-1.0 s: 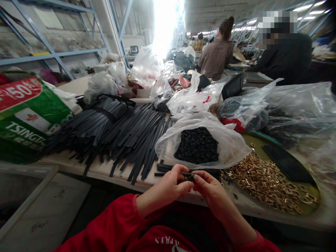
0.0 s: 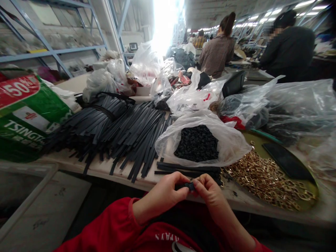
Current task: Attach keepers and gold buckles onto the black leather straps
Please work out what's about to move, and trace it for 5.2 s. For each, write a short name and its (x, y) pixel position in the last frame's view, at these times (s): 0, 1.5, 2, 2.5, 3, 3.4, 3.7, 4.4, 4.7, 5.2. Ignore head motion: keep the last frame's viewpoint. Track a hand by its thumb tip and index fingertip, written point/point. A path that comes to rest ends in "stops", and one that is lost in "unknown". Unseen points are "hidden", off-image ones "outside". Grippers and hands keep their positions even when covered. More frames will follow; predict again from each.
black leather strap with gold buckle: (188, 185) (195, 204) (198, 171) (185, 173) hidden hidden hidden hidden hidden hidden
black leather strap: hidden hidden hidden (146, 133) (188, 171) (179, 170) (178, 169) (189, 172) (187, 177) (185, 170)
small black keeper loop: hidden hidden hidden hidden hidden hidden hidden (198, 165) (197, 170) (190, 173)
left hand: (187, 189)/(191, 186) (199, 208)/(192, 222) (194, 178)/(192, 173) (148, 140)/(146, 140) (172, 175)/(181, 167) (181, 175)/(186, 171) (182, 171)/(186, 167) (187, 175)/(189, 178) (185, 183)/(190, 181) (188, 175)/(187, 179)
right hand: (195, 180)/(200, 186) (198, 203)/(194, 203) (208, 173)/(208, 174) (204, 176)/(207, 169) (205, 170)/(199, 167) (195, 150)/(194, 148) (196, 150)/(195, 150) (201, 165)/(202, 166) (199, 171)/(201, 169) (190, 175)/(191, 175)

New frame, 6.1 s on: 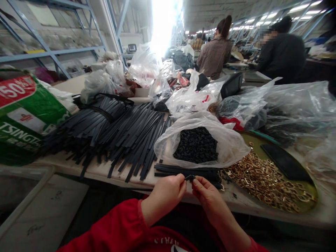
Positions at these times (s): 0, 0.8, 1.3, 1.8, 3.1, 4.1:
black leather strap: (187, 178) (189, 189) (196, 183) (199, 179) (195, 181) (198, 189)
small black keeper loop: (192, 178) (190, 189) hidden hidden hidden hidden
left hand: (185, 182)/(183, 188) (190, 193)/(189, 203) (194, 188)/(195, 183) (195, 181)/(196, 187) (192, 185)/(194, 188) (193, 190)/(190, 193)
right hand: (193, 180)/(192, 181) (192, 189)/(191, 188) (193, 186)/(195, 179) (241, 170)/(246, 173) (195, 180)/(191, 177) (197, 190)/(195, 192)

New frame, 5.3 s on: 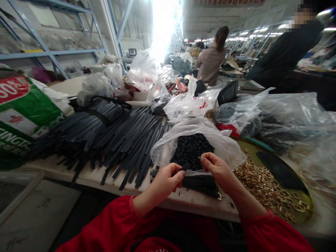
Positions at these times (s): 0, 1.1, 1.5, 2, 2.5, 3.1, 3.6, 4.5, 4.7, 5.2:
black leather strap: (184, 169) (185, 182) (185, 183) (189, 199) (184, 192) (189, 194) (184, 209) (186, 202) (187, 201) (190, 209)
gold buckle: hidden hidden hidden hidden (181, 192) (187, 194) (191, 207) hidden hidden (190, 207)
small black keeper loop: (202, 157) (187, 186) (190, 186) (191, 199) (188, 193) hidden hidden (188, 202) (188, 201) hidden
left hand: (185, 173)/(184, 175) (181, 188)/(183, 189) (184, 186)/(183, 192) (184, 200)/(185, 207) (181, 198)/(187, 187) (185, 196)/(184, 184) (188, 207)/(184, 203) (187, 206)/(186, 203) (190, 206)/(188, 203) (192, 212)/(191, 211)
right hand: (199, 158)/(200, 163) (185, 188)/(186, 191) (190, 186)/(187, 184) (195, 195)/(187, 190) (192, 192)/(195, 197) (200, 188)/(193, 198) (191, 212)/(194, 212) (190, 193)/(191, 198) (192, 196)/(194, 199) (190, 210)/(192, 213)

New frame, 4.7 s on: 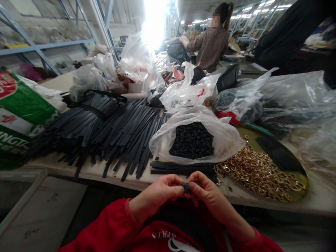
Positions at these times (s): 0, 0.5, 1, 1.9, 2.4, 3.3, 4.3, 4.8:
black leather strap: (185, 188) (189, 195) (186, 199) (188, 199) (192, 179) (179, 173) hidden hidden
black leather strap: hidden hidden hidden hidden hidden (143, 132) (171, 173) (172, 170)
gold buckle: hidden (189, 194) hidden hidden hidden hidden hidden (212, 175)
left hand: (188, 192)/(187, 190) (191, 197)/(189, 197) (187, 204)/(191, 203) (188, 201)/(192, 199) (187, 181)/(184, 181) (148, 138)/(145, 139) (177, 163)/(178, 170) (176, 161)/(178, 167)
right hand: (190, 182)/(192, 186) (189, 196)/(191, 198) (193, 205)/(189, 203) (195, 199)/(186, 190) (206, 179)/(201, 172) (200, 174)/(201, 167) (189, 159)/(189, 164) (195, 148)/(194, 149)

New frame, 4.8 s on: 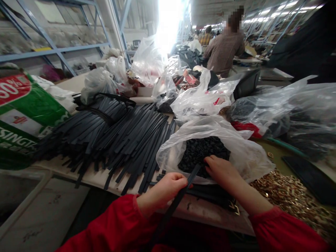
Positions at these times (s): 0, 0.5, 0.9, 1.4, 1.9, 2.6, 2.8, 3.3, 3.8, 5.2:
black leather strap: (182, 192) (182, 194) (193, 184) (201, 198) (204, 201) (188, 224) (186, 228) (187, 231) (200, 211) (203, 221)
small black keeper loop: hidden hidden (214, 167) (215, 186) (214, 198) (209, 205) (208, 204) (207, 207) (208, 206) (209, 220)
left hand: (187, 181)/(190, 189) (189, 190)/(196, 184) (193, 190)/(200, 190) (197, 209)/(205, 206) (201, 204)/(200, 215) (202, 215)/(210, 226) (199, 215)/(213, 227) (197, 217)/(212, 232) (201, 217)/(201, 221) (200, 226)/(200, 239)
right hand: (209, 165)/(207, 164) (210, 164)/(209, 164) (214, 170)/(213, 162) (219, 189)/(215, 181) (218, 200)/(213, 190) (211, 205)/(205, 201) (210, 203)/(204, 200) (209, 205)/(204, 202) (210, 205)/(206, 200) (208, 222)/(205, 213)

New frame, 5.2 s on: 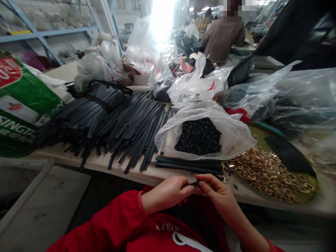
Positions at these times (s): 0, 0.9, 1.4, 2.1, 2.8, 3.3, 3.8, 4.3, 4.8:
black leather strap: (193, 184) (202, 171) (202, 180) (201, 168) (192, 163) (194, 167) (192, 178) (188, 174) (186, 175)
gold buckle: hidden hidden (245, 154) (247, 153) (195, 172) (208, 168) (199, 175) (191, 173) (191, 174)
left hand: (191, 187)/(191, 197) (196, 174)/(197, 180) (196, 184)/(196, 187) (197, 174)/(196, 178) (193, 170)/(190, 173) (190, 171)/(188, 179) (188, 181)/(186, 191) (184, 175)/(183, 185) (186, 177)/(188, 187)
right hand: (197, 183)/(195, 179) (247, 155)/(246, 154) (247, 156)/(248, 158) (247, 154)/(242, 157) (194, 174)/(191, 177) (210, 168)/(210, 163) (203, 173)/(201, 167) (197, 171)/(193, 166) (195, 171)/(192, 167)

